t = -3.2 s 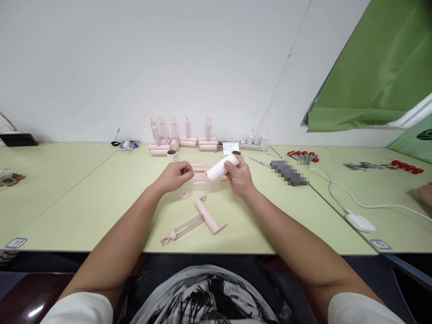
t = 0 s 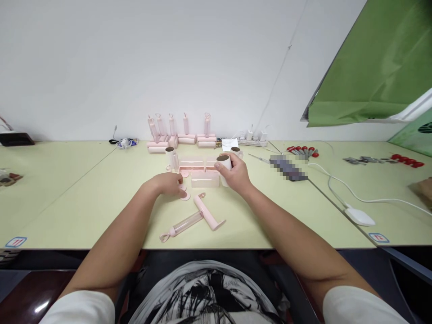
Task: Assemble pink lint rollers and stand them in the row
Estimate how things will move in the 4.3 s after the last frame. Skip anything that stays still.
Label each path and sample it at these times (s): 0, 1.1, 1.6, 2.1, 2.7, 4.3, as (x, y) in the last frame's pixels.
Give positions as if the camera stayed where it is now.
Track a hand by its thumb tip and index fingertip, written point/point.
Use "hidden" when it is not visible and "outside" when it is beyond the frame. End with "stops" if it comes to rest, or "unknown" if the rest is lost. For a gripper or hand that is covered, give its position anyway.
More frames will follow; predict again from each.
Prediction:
pink roller frame: (208, 212) (208, 212) (208, 212) (209, 217) (209, 215) (210, 183)
clear handle tube: (188, 222) (188, 222) (188, 222) (188, 222) (189, 226) (197, 185)
left hand: (185, 195)/(181, 186) (195, 196)/(184, 192) (191, 204)/(189, 193) (187, 200)/(186, 192) (191, 198)/(192, 200) (208, 190)/(205, 196)
right hand: (215, 163)/(219, 159) (219, 165)/(226, 162) (220, 164)/(227, 156) (197, 210)/(197, 198) (204, 225)/(192, 204) (207, 185)/(199, 182)

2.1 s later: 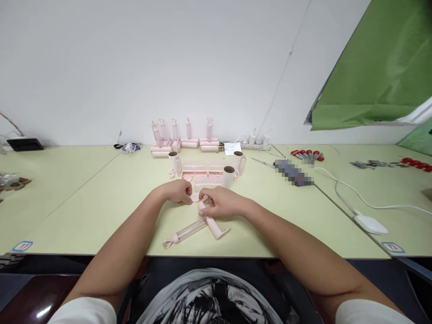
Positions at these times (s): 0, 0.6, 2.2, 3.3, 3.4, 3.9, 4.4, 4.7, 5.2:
pink roller frame: (213, 222) (213, 220) (214, 188) (206, 193) (206, 199) (206, 200) (205, 191) (206, 191) (209, 194)
clear handle tube: (191, 229) (192, 231) (201, 190) (186, 164) (189, 165) (193, 168) (194, 170) (195, 172) (207, 179)
left hand: (190, 204)/(189, 196) (195, 202)/(195, 204) (212, 195)/(208, 201) (191, 161)/(182, 173) (194, 163)/(183, 174) (199, 170)/(187, 177) (200, 177)/(187, 178) (202, 179)/(189, 180) (202, 187)/(197, 186)
right hand: (201, 215)/(200, 202) (208, 231)/(196, 209) (211, 189)/(203, 187) (206, 194)/(211, 195) (209, 199)/(210, 200) (209, 199)/(210, 200) (211, 189)/(211, 189) (212, 190)/(210, 189) (203, 183)/(209, 183)

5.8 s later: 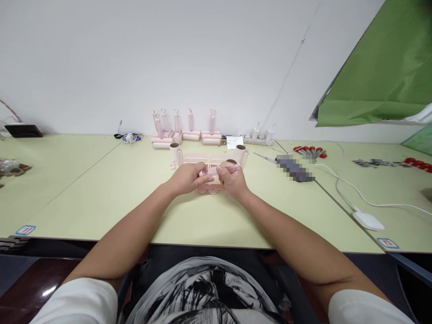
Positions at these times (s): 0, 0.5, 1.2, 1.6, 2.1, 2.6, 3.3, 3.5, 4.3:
clear handle tube: (224, 169) (236, 172) (256, 154) (242, 171) (242, 175) stops
pink hanging loop cap: (202, 173) (197, 177) (187, 174) (189, 178) (188, 179) (188, 179) (188, 179) (188, 179) hidden
left hand: (212, 178)/(202, 178) (208, 181)/(195, 187) (189, 178)/(189, 178) (189, 185)/(190, 181) (182, 164)/(184, 156) (152, 147)/(151, 147) (160, 158)/(158, 158) (158, 156)/(156, 156) (199, 172)/(199, 175)
right hand: (216, 165)/(223, 177) (225, 170)/(225, 177) (249, 154)/(256, 155) (237, 173)/(244, 173) (246, 178)/(244, 166) (252, 165)/(257, 166) (254, 162)/(257, 163) (258, 159)/(260, 161) (227, 167)/(230, 170)

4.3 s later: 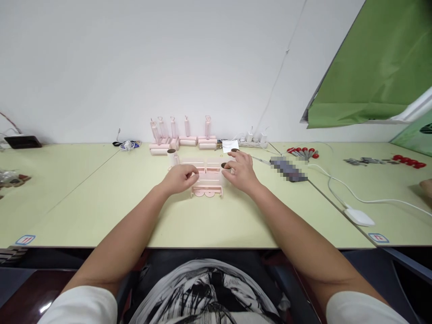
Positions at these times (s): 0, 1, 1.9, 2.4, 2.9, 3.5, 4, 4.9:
white lint paper roll: (225, 174) (245, 157) (230, 167) (228, 169) (226, 171) (224, 172) (223, 174) (214, 171)
pink roller frame: (207, 190) (202, 209) stops
pink round end cap: (199, 193) (199, 193) (200, 194) (198, 195) (195, 196) (190, 196) (193, 192) (200, 180)
left hand: (195, 176)/(196, 179) (194, 209)/(191, 209) (194, 195)/(197, 198) (194, 200)/(197, 197) (191, 202)/(193, 198) (185, 204)/(188, 199) (187, 198)/(193, 192) (203, 187)/(204, 170)
right hand: (223, 170)/(226, 172) (260, 147)/(259, 151) (240, 157)/(240, 160) (238, 158)/(238, 161) (235, 159)/(236, 163) (233, 160)/(234, 165) (232, 161)/(233, 165) (225, 165)/(227, 169)

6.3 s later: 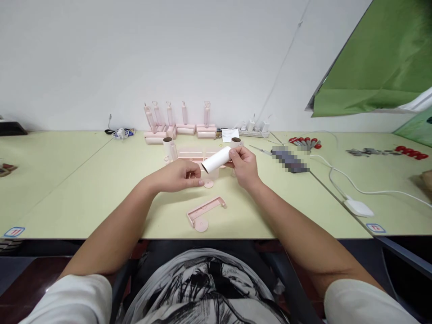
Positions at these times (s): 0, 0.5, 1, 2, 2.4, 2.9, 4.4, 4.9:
white lint paper roll: (217, 160) (217, 160) (220, 158) (219, 155) (217, 154) (221, 150) (187, 152) (194, 157)
pink round end cap: (209, 184) (209, 184) (209, 184) (209, 184) (209, 184) (209, 184) (216, 186) (222, 159)
pink round end cap: (200, 225) (203, 226) (211, 227) (202, 160) (200, 157) (205, 148) hidden hidden
left hand: (206, 184)/(197, 183) (202, 227)/(204, 222) (205, 232)/(209, 223) (203, 166)/(201, 158) (201, 163)/(199, 155) (202, 164)/(187, 137) (179, 144)/(179, 148) (186, 150)/(186, 152)
right hand: (230, 149)/(231, 155) (229, 149)/(231, 155) (232, 147)/(234, 154) (235, 146)/(235, 153) (232, 147)/(232, 155) (234, 144)/(233, 152) (220, 191)/(215, 189) (220, 165)/(227, 165)

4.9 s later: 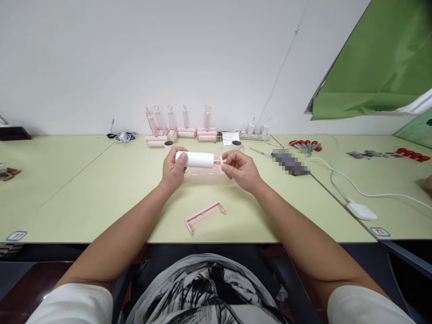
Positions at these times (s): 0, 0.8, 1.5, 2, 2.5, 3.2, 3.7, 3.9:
white lint paper roll: (195, 160) (200, 162) (193, 159) (190, 160) (190, 158) (202, 167) (207, 169) (207, 169)
pink roller frame: (205, 215) (205, 215) (205, 215) (205, 215) (204, 215) (211, 171) (214, 166) (214, 166)
pink round end cap: (222, 163) (219, 163) (210, 159) (197, 175) (196, 173) (208, 181) (213, 184) (213, 184)
pink round end cap: hidden hidden hidden (184, 146) (184, 144) (196, 154) (202, 154) (202, 155)
left hand: (187, 154)/(187, 156) (189, 155)/(190, 158) (181, 149)/(183, 153) (187, 149)/(185, 147) (193, 152)/(184, 142) (206, 159)/(198, 155) (212, 164)/(202, 153) (212, 165)/(203, 154)
right hand: (220, 168)/(227, 168) (217, 169)/(222, 166) (215, 173)/(209, 160) (204, 187)/(195, 181) (207, 215)/(202, 211) (212, 164)/(211, 171) (216, 162)/(215, 163) (217, 161)/(215, 163)

